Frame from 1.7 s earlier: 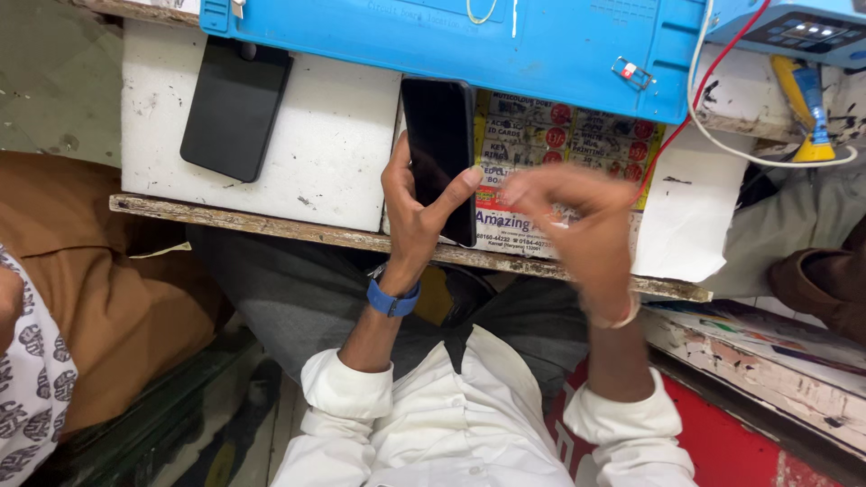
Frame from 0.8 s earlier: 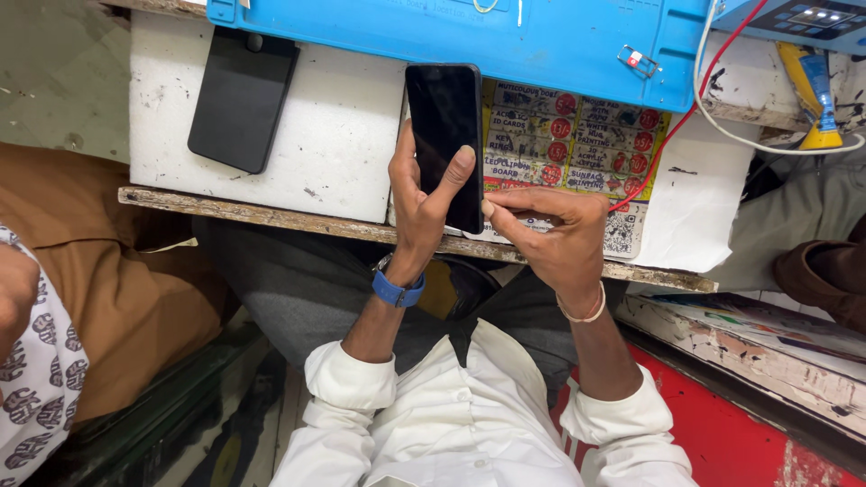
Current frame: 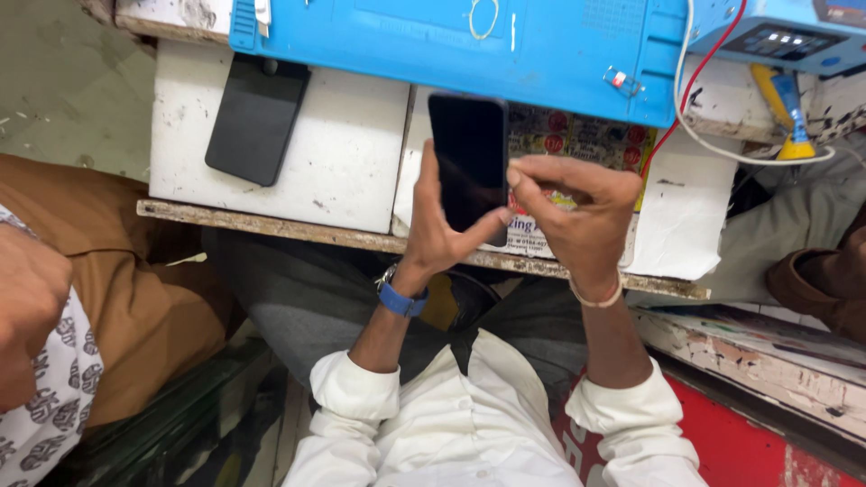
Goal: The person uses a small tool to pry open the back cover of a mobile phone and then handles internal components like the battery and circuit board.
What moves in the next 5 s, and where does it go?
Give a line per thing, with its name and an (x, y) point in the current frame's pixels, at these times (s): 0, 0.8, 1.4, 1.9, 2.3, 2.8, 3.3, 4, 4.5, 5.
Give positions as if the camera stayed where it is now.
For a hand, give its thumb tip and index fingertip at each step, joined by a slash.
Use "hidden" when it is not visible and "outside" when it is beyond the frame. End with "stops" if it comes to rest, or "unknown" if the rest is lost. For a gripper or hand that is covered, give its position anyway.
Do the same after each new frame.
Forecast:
smartphone body: (470, 162) (473, 172) (506, 203) (508, 215) (512, 222) (510, 227) (508, 230) (511, 236) (514, 256) (515, 268)
left hand: (506, 209)/(470, 138) (514, 216)/(474, 151) (496, 232)/(486, 161) (512, 232)/(514, 178) (510, 236)/(517, 193) (513, 238)/(517, 193) (518, 242)/(517, 196) (506, 248)/(512, 203) (521, 248)/(528, 206) (500, 261)/(534, 200)
right hand: (515, 166)/(518, 154) (521, 158)/(523, 127) (569, 235)/(569, 216) (557, 245)/(553, 226) (550, 233)/(551, 217) (549, 233)/(549, 215) (548, 235)/(547, 217) (543, 236)/(540, 214) (545, 246)/(540, 227) (533, 243)/(532, 229)

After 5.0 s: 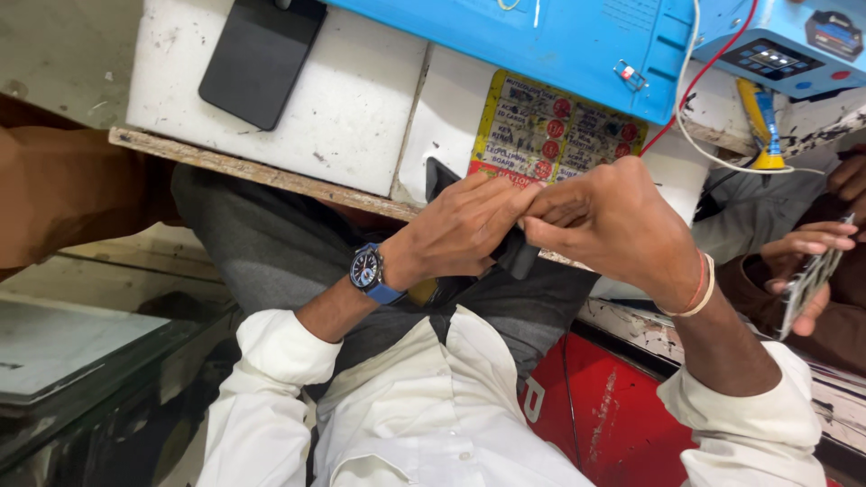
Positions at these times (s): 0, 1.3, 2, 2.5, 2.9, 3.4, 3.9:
smartphone body: (509, 248) (446, 180) (428, 161) (428, 171) (425, 165) (423, 176) (423, 182)
left hand: (490, 242)/(535, 181) (460, 160)/(445, 131) (475, 183)/(407, 117) (462, 178)/(416, 122) (455, 172)/(419, 124) (443, 165)/(427, 150) (437, 163)/(423, 149)
right hand: (532, 221)/(531, 209) (505, 268)/(513, 251) (489, 240)/(493, 226) (493, 253)/(495, 234) (497, 262)/(499, 243) (495, 258)/(508, 246) (496, 242)/(510, 222)

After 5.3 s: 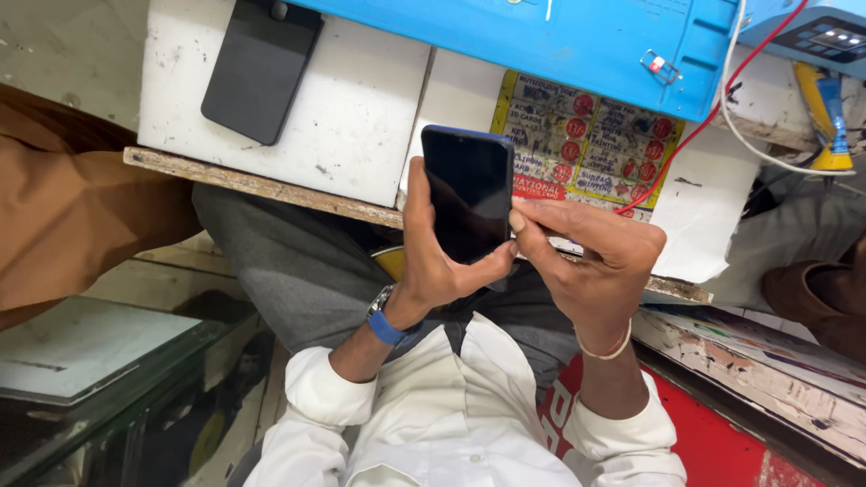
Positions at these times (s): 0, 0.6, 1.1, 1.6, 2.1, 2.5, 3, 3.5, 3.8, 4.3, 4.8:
smartphone body: (468, 196) (490, 225) (470, 231) (469, 225) (465, 229) (460, 183) (467, 181) (462, 176) (462, 173) (461, 170) (456, 153)
left hand: (510, 246)/(455, 153) (518, 272)/(466, 171) (474, 273)/(453, 202) (490, 263)/(462, 193) (462, 271)/(451, 193) (493, 202)/(476, 147) (497, 212)/(471, 127) (499, 222)/(458, 125) (498, 218)/(460, 121) (495, 211)/(464, 134) (472, 181)/(460, 137)
right hand: (519, 211)/(526, 195) (552, 203)/(559, 180) (543, 246)/(539, 221) (544, 246)/(535, 223) (538, 253)/(528, 233) (522, 244)/(522, 224) (512, 255)/(510, 232) (512, 261)/(515, 224) (513, 253)/(513, 218) (511, 249)/(510, 213) (497, 239)/(504, 200)

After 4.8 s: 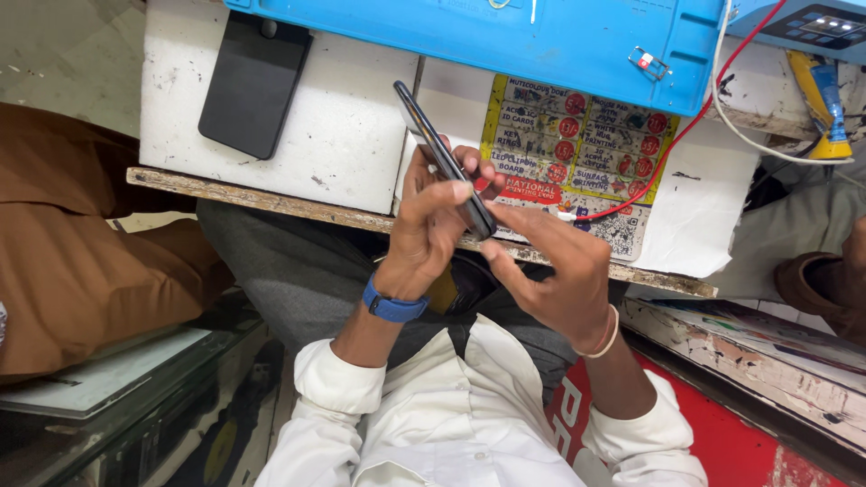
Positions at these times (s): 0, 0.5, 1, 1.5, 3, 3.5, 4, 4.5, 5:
smartphone body: (445, 160) (509, 173) (490, 172) (482, 176) (479, 209) (484, 219) (473, 201) (457, 197) (448, 193)
left hand: (462, 187)/(450, 144) (485, 187)/(511, 221) (515, 214)/(483, 115) (508, 217)/(469, 124) (501, 241)/(467, 173) (512, 253)/(484, 197) (485, 237)/(457, 153) (471, 233)/(450, 154) (475, 225)/(446, 146)
right hand: (489, 243)/(493, 204) (548, 204)/(566, 172) (537, 206)/(540, 175) (523, 212)/(518, 173) (503, 215)/(497, 176) (517, 210)/(507, 173) (500, 253)/(473, 172) (481, 226)/(463, 154) (456, 235)/(466, 132)

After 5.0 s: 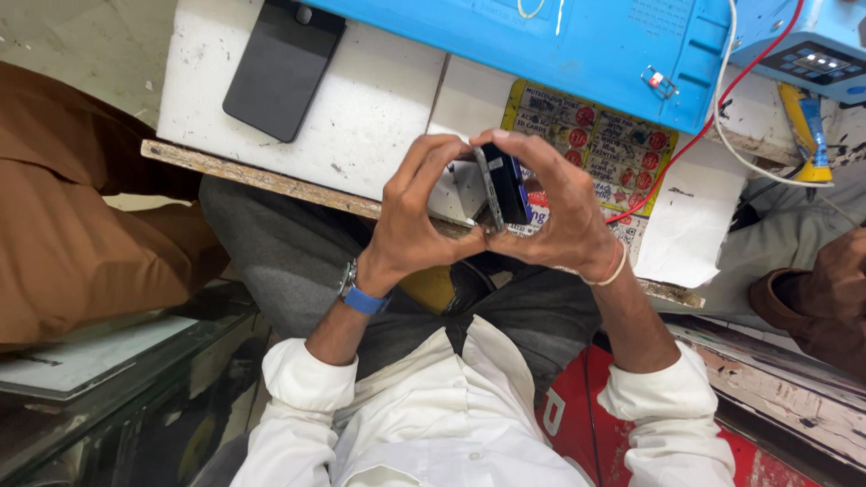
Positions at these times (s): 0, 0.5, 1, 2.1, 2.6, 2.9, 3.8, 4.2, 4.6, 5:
smartphone body: (467, 192) (466, 191) (546, 204) (515, 175) (517, 184) (506, 179) (440, 188) (387, 216) (466, 213) (559, 208)
phone back cover: (507, 185) (503, 186) hidden (527, 174) (552, 166) (550, 162) (544, 175) (469, 146) (434, 126) (434, 126)
red charging cable: (708, 126) (708, 126) (708, 126) (708, 126) (708, 126) (708, 126) (708, 126) (708, 126) (704, 148) (711, 155)
left hand: (489, 226)/(471, 146) (492, 224)/(466, 147) (521, 194)/(544, 166) (534, 208)/(513, 146) (528, 210)/(518, 141) (511, 200)/(508, 139) (436, 213)/(447, 151) (379, 251)/(389, 158) (463, 245)/(464, 163) (558, 245)/(553, 157)
right hand: (472, 234)/(497, 133) (473, 234)/(492, 135) (619, 224)/(558, 166) (542, 242)/(535, 175) (563, 232)/(558, 166) (567, 218)/(549, 159) (560, 200)/(544, 167) (498, 168)/(495, 121) (591, 236)/(594, 224) (617, 260)/(633, 231)

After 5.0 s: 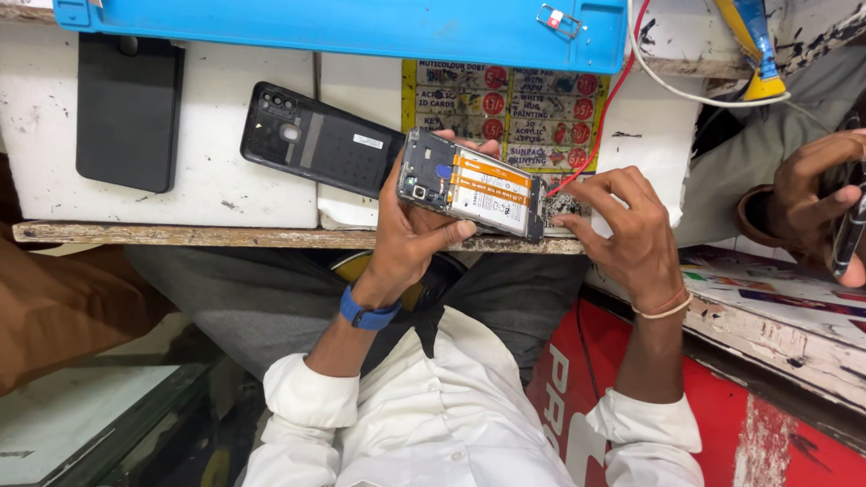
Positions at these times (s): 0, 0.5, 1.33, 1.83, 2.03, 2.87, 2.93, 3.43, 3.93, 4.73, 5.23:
smartphone body: (472, 187) (477, 167) (465, 174) (485, 169) (483, 173) (494, 163) (494, 163) (494, 163) (494, 163) (488, 168) (487, 174)
blue and black screwdriver: hidden hidden hidden (326, 32) (511, 106) (533, 164) (533, 166) (617, 143) (618, 155) (508, 187) (484, 212)
red charging cable: (612, 95) (628, 73) stops
left hand: (477, 229)/(451, 132) (482, 209)/(442, 124) (470, 211)/(432, 140) (468, 205)/(432, 126) (456, 201)/(436, 136) (471, 201)/(487, 182) (470, 199)/(488, 181) (536, 70)/(531, 68) (532, 5)/(521, 11) (437, 215)/(432, 152) (440, 218)/(442, 153)
right hand: (556, 220)/(566, 186) (613, 192)/(594, 169) unknown

